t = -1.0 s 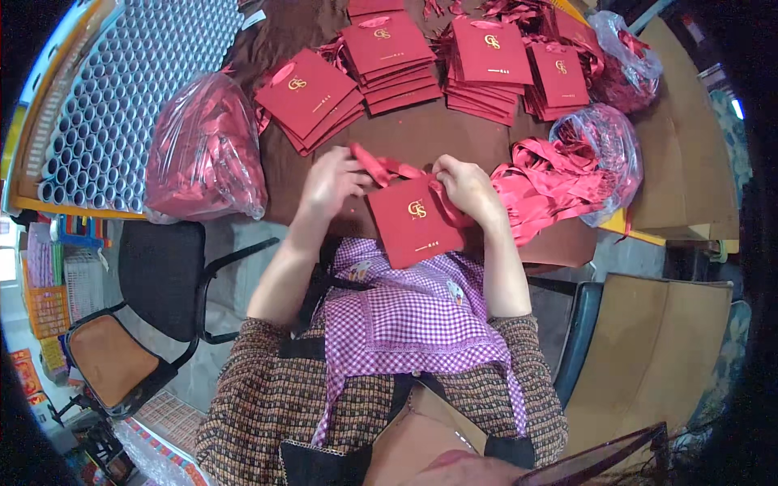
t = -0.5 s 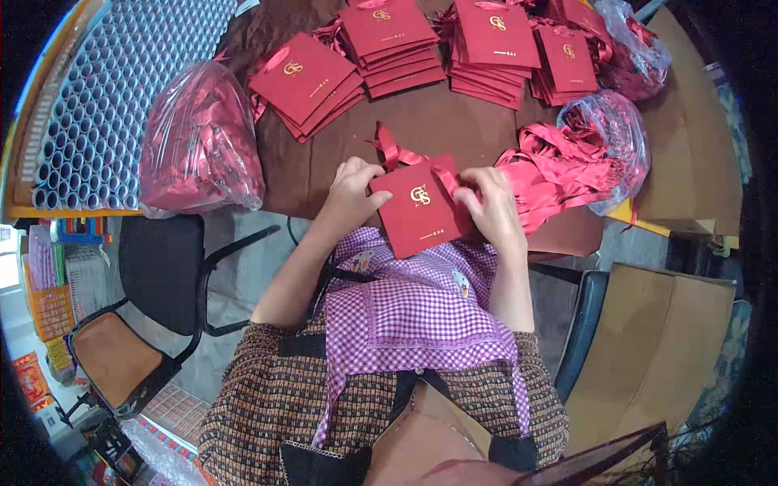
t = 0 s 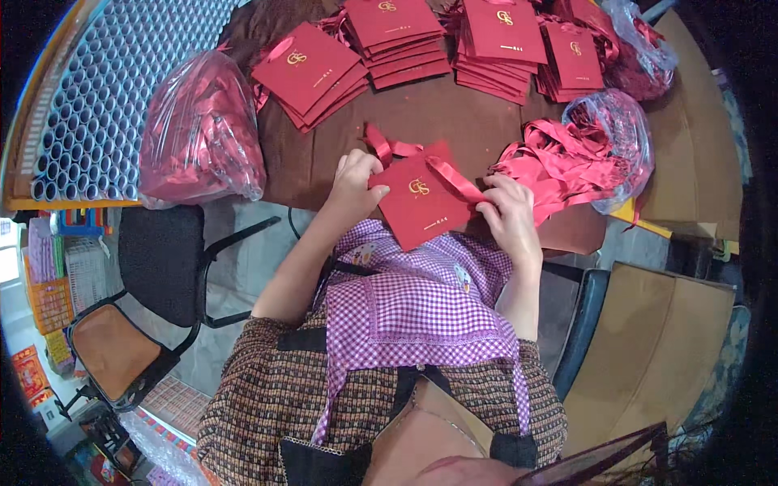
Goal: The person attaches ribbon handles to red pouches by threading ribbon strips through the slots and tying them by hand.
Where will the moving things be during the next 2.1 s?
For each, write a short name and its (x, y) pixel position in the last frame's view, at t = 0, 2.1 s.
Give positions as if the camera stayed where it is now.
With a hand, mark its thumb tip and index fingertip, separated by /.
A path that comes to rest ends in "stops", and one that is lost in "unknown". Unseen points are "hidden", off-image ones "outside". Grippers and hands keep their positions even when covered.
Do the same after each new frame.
red satin ribbon strip: (457, 180) (474, 173)
left hand: (383, 187)/(378, 171) (392, 192)/(398, 176)
right hand: (484, 205)/(487, 194) (488, 172)/(488, 153)

